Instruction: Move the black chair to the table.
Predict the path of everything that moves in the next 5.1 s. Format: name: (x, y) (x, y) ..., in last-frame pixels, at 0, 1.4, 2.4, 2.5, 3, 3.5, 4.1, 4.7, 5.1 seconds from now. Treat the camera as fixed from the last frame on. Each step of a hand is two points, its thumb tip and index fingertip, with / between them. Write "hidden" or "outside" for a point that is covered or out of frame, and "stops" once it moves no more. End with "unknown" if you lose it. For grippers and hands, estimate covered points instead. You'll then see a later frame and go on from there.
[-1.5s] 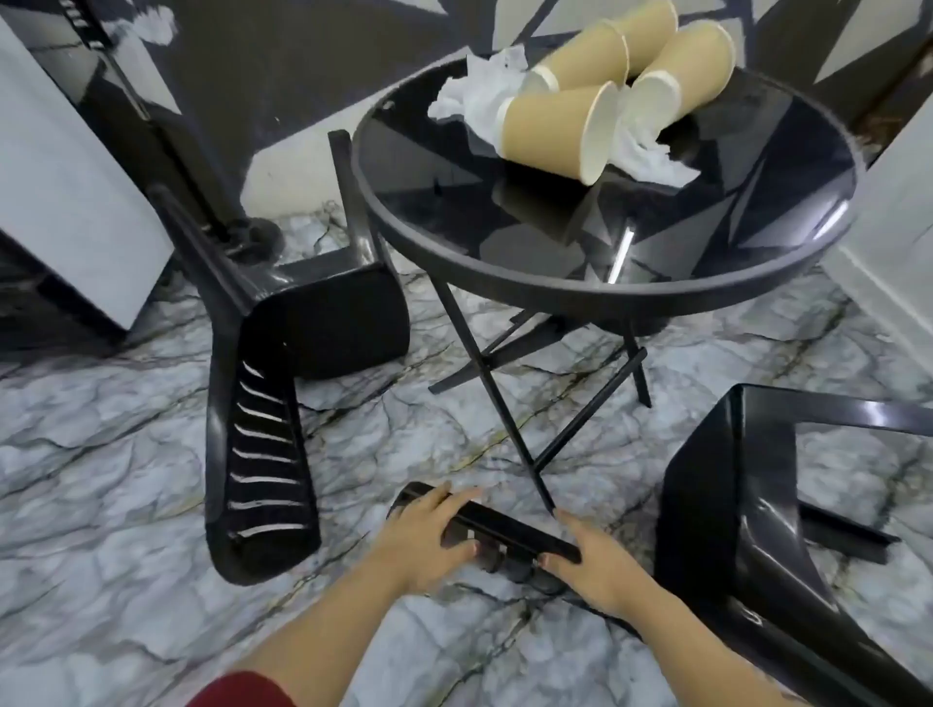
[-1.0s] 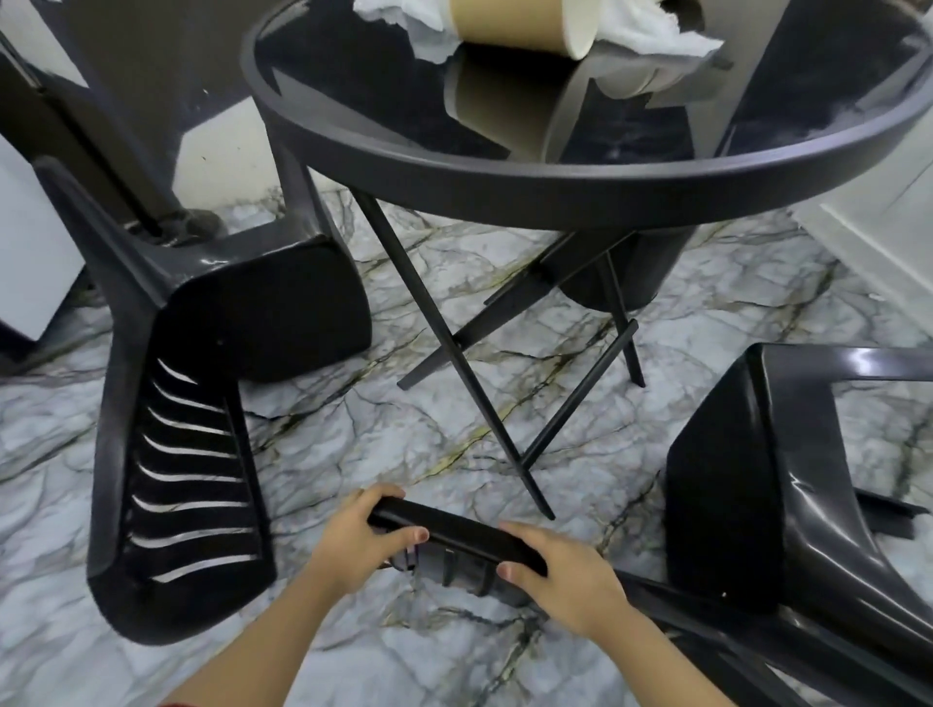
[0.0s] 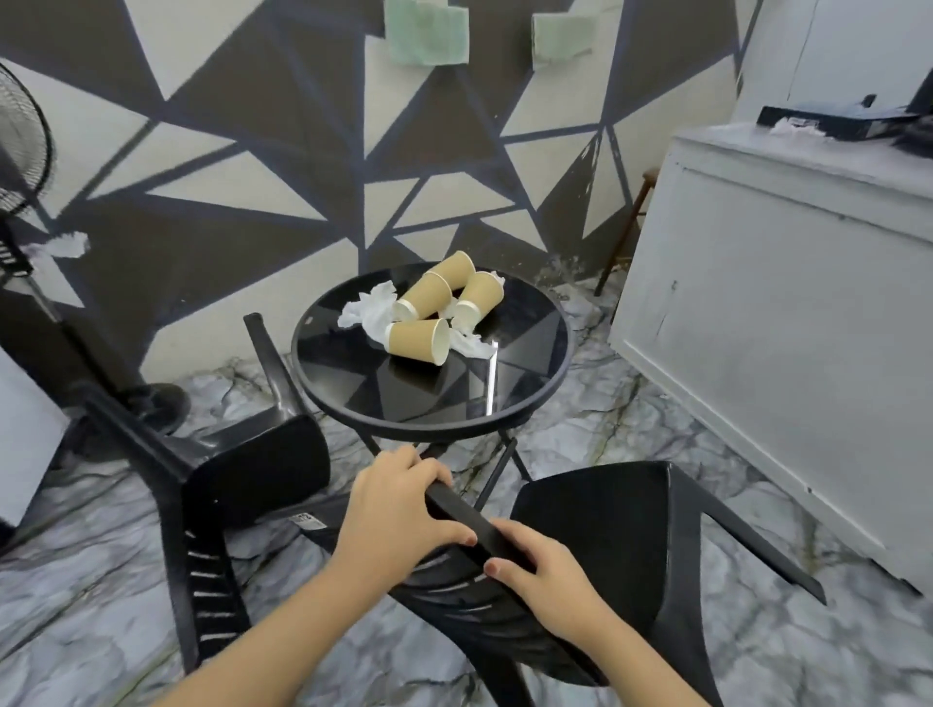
black plastic chair: (569, 590) outside outside outside outside (916, 387) (818, 355) (786, 315) (753, 290)
left hand: (479, 533)/(453, 484) outside outside/(902, 540) outside/(897, 505) (850, 367)/(857, 369) (761, 299)/(773, 303) (720, 334)/(717, 329) (706, 289)/(683, 296) (676, 272)/(658, 276)
right hand: (483, 561)/(471, 527) outside outside outside outside outside (873, 296)/(866, 291) (809, 258)/(810, 251) (769, 236)/(772, 231)

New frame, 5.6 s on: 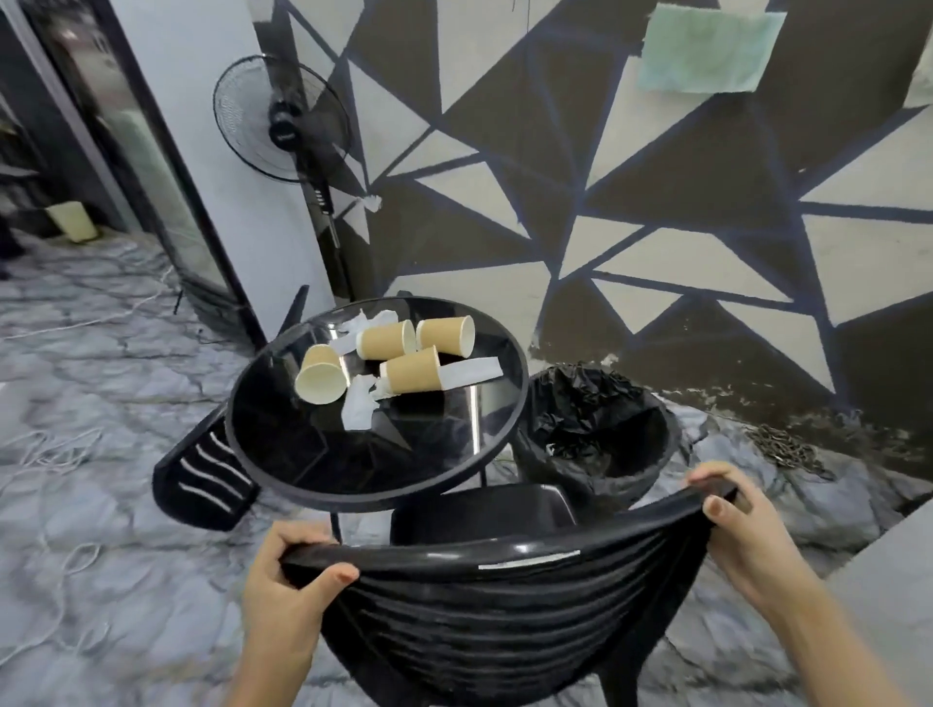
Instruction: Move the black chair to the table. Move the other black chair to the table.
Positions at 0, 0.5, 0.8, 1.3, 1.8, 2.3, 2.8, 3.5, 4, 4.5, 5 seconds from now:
black plastic chair: (503, 598) (492, 595) (499, 615) (487, 613) (502, 609) (503, 607) (502, 606) (386, 523) stops
left hand: (362, 568)/(328, 545) (421, 668)/(375, 631) (441, 684)/(385, 645) (389, 702)/(343, 683) (447, 682)/(405, 654) (446, 685)/(402, 667) (447, 683)/(400, 665) (303, 625)/(313, 618) (74, 687)/(71, 654) outside outside
right hand: (688, 501)/(698, 492) (654, 486)/(647, 464) (689, 537)/(684, 509) (650, 521)/(651, 505) (682, 510)/(681, 485) (679, 510)/(678, 488) (679, 504)/(677, 486) (607, 448)/(599, 415) (205, 606)/(215, 511) outside/(32, 676) (0, 684)/(37, 605)

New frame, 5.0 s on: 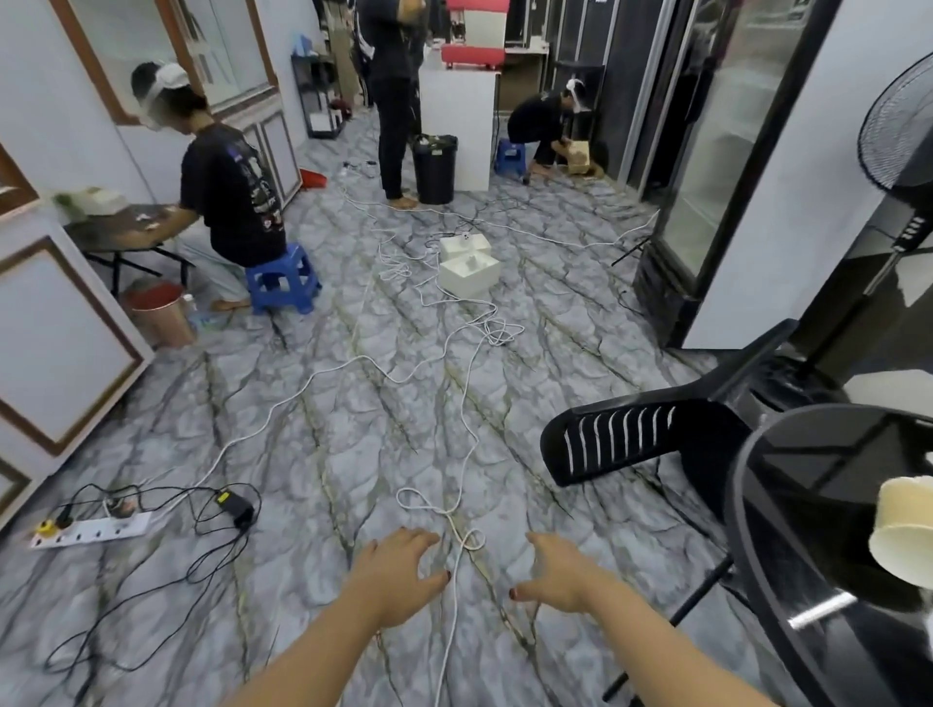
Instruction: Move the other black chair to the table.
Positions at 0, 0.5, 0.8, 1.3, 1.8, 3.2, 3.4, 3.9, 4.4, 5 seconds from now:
black plastic chair: (685, 430) (685, 430) (685, 430) (685, 430) (685, 430) (685, 430) (685, 430) (685, 430) (708, 428) (702, 425)
left hand: (449, 566)/(437, 528) (478, 440)/(469, 419) (471, 374)/(465, 361) (481, 300)/(483, 294) (534, 253)/(538, 249) (693, 274)/(711, 283) (705, 293)/(724, 305) (701, 327)/(712, 346) (655, 380)/(663, 398) (629, 383)/(630, 399)
right hand: (502, 588)/(528, 525) (522, 450)/(536, 417) (506, 387)/(523, 367) (512, 313)/(533, 304) (557, 270)/(578, 267) (681, 293)/(707, 315) (684, 309)/(709, 335) (662, 332)/(673, 362) (631, 386)/(632, 413) (612, 390)/(615, 404)

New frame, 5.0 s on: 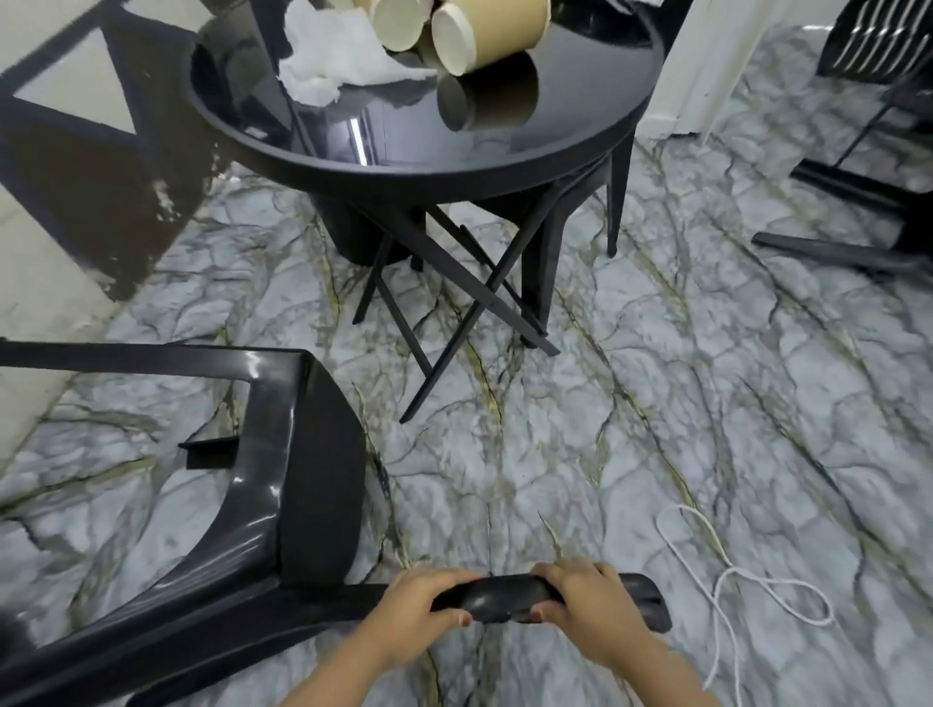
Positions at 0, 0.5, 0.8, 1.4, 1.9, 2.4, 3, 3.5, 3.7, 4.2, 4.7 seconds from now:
black plastic chair: (299, 561) (351, 531) (358, 536) (205, 635) (96, 701) outside outside (134, 688) (203, 672) (336, 602) (342, 481)
left hand: (474, 611)/(485, 569) (545, 574)/(554, 510) (480, 629)/(503, 565) unknown
right hand: (531, 593)/(524, 564) (662, 509)/(649, 445) (921, 420)/(901, 341) unknown

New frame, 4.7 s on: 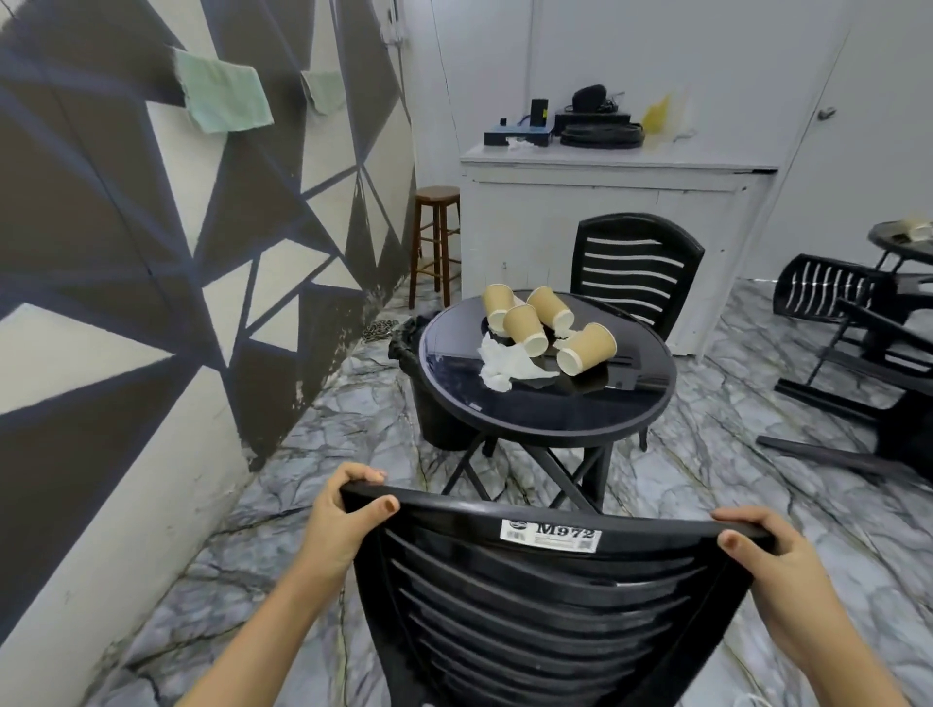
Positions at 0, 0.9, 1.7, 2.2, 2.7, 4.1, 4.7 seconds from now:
black plastic chair: (532, 620) (449, 503) (376, 492) (372, 496) (384, 490) (386, 483) (383, 457)
left hand: (400, 500)/(379, 490) (360, 407)/(353, 396) (267, 439)/(292, 427) (268, 449)/(297, 432) (284, 432)/(307, 421) (297, 424)/(321, 417) (287, 394)/(293, 387)
right hand: (710, 534)/(713, 525) (623, 512)/(618, 494) (480, 575)/(488, 547) (472, 563)/(502, 545) (474, 567)/(495, 548) (492, 562)/(500, 536) (357, 387)/(370, 374)

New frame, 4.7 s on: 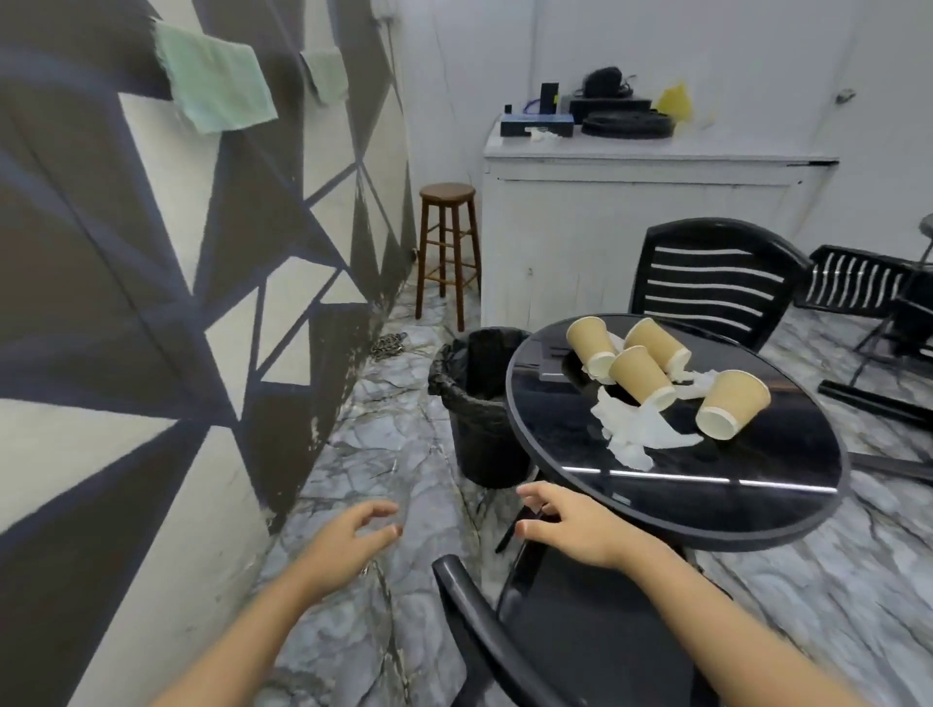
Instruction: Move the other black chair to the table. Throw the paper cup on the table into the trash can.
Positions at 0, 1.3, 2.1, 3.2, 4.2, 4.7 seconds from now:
brown paper cup: (643, 378) (643, 378) (643, 378) (645, 372) (647, 396) (645, 374)
left hand: (397, 526)/(401, 511) (315, 459)/(312, 448) (366, 380)/(370, 374) (583, 333)/(621, 312) (582, 346)/(618, 346) (586, 330)/(613, 319)
right hand: (513, 522)/(511, 486) (361, 466)/(380, 441) (406, 384)/(425, 374) (610, 332)/(648, 327) (604, 365)/(648, 346) (608, 341)/(658, 332)

